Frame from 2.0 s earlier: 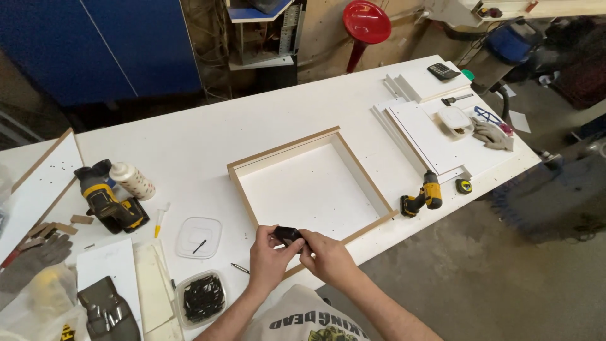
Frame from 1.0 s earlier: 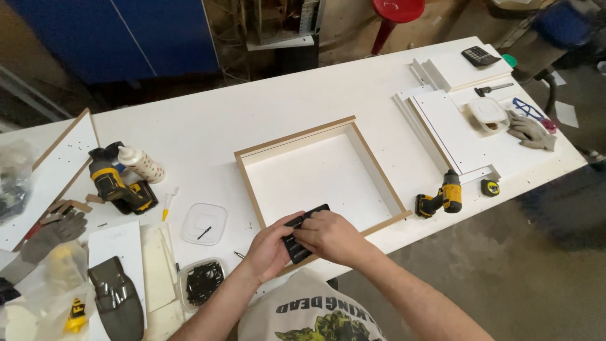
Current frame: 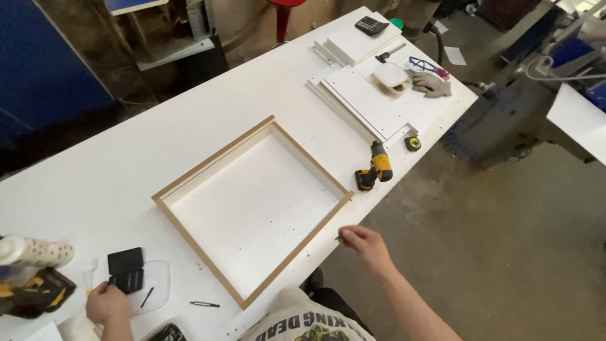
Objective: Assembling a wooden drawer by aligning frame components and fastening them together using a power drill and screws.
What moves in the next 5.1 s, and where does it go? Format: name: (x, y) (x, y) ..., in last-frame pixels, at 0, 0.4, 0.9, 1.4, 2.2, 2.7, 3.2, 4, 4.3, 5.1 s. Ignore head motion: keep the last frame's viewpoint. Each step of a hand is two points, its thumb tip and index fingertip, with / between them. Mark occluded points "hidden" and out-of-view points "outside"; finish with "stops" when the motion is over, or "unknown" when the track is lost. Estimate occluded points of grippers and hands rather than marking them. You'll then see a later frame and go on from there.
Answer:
yellow and black impact driver: (376, 168) (376, 168) (375, 171) (372, 176) (376, 176) (371, 171) (387, 229) (356, 244) stops
short metal bit: (338, 238) (385, 135) (370, 143) (372, 147) (380, 148) (372, 142) (370, 199) (343, 212) stops
left hand: (108, 284)/(107, 283) (195, 251)/(190, 244) (374, 173)/(366, 174) (381, 149)/(375, 155) (381, 150)/(374, 156) (355, 151)/(351, 155) (323, 200)/(328, 202) (322, 206)/(324, 202) stops
right hand: (346, 228)/(339, 230) (387, 128)/(386, 129) (368, 138)/(367, 138) (371, 138)/(368, 139) (377, 143)/(376, 144) (371, 185)/(370, 165) (380, 220)/(378, 226) (350, 233)/(345, 236) stops

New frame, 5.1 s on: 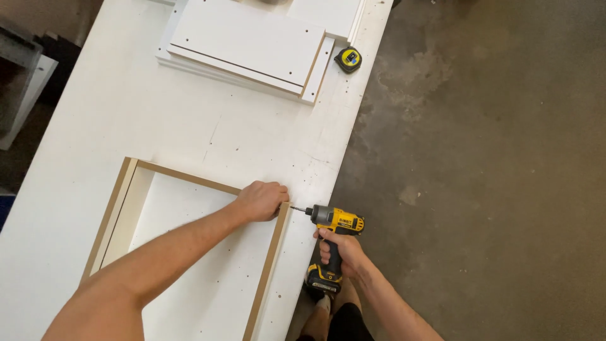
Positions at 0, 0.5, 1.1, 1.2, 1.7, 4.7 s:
yellow and black impact driver: (333, 235) (336, 234) (340, 235) (343, 237) (409, 277) (301, 300)
short metal bit: (299, 209) (303, 208) (305, 209) (307, 211) (369, 244) (258, 324)
left hand: (277, 207)/(277, 205) (274, 202)/(272, 206) (283, 203)/(291, 187) (283, 203)/(286, 202) (293, 190)/(299, 197) outside
right hand: (319, 228)/(319, 236) (324, 232)/(327, 240) (326, 231)/(327, 239) (329, 233)/(327, 239) (389, 272)/(383, 275) (298, 322)/(300, 317)

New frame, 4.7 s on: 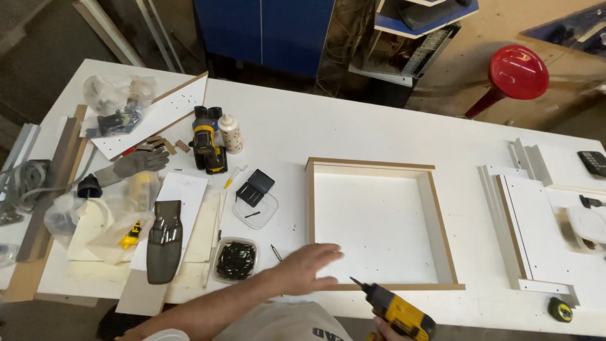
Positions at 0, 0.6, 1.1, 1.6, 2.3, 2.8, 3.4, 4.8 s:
yellow and black impact driver: (398, 314) (368, 303) (400, 301) (373, 298) (367, 289) (366, 296) (366, 295) (391, 333)
long silver bit holder with screwdriver bit: (276, 253) (276, 253) (276, 253) (278, 254) (315, 232) (319, 239) (318, 247) (387, 275)
left hand: (335, 281)/(341, 254) (328, 286)/(327, 277) (247, 192)/(249, 193) (276, 253)/(284, 245) (314, 236)/(322, 240) (318, 237)/(322, 247) (317, 245)/(323, 252) unknown
right hand: (376, 316)/(379, 316) (344, 306)/(352, 304) (378, 298)/(380, 303) (353, 292)/(355, 294) (343, 285)/(347, 289) (346, 293)/(353, 293) (345, 293)/(353, 292) (375, 321)/(375, 322)

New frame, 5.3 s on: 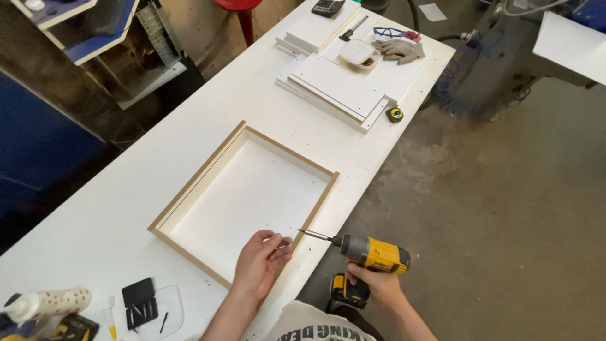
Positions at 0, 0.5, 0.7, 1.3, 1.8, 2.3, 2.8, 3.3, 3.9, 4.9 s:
yellow and black impact driver: (368, 261) (423, 236) (433, 230) (410, 235) (383, 225) (376, 221) (374, 217) (370, 214) (369, 212) (355, 264)
long silver bit holder with screwdriver bit: (315, 235) (371, 208) (380, 202) (373, 200) (352, 197) (348, 197) (346, 195) (342, 193) (341, 191) (335, 224)
black screw: hidden (360, 196) (373, 189) (361, 184) (340, 188) (335, 189) (335, 188) (333, 187) (333, 186) hidden
left hand: (276, 237)/(274, 238) (352, 190)/(352, 191) (367, 181)/(361, 182) (369, 187)/(367, 189) (319, 177)/(323, 174) (320, 191)/(321, 190) (318, 191)/(317, 188) (317, 191)/(315, 187) (317, 192)/(314, 186) (316, 186)/(324, 189)
right hand: (349, 266)/(355, 263) (402, 240)/(408, 241) (411, 232)/(417, 238) (394, 232)/(399, 239) (370, 223)/(372, 226) (364, 219)/(362, 221) (360, 215)/(362, 221) (357, 212)/(359, 218) (356, 210)/(362, 220) (345, 257)/(355, 262)

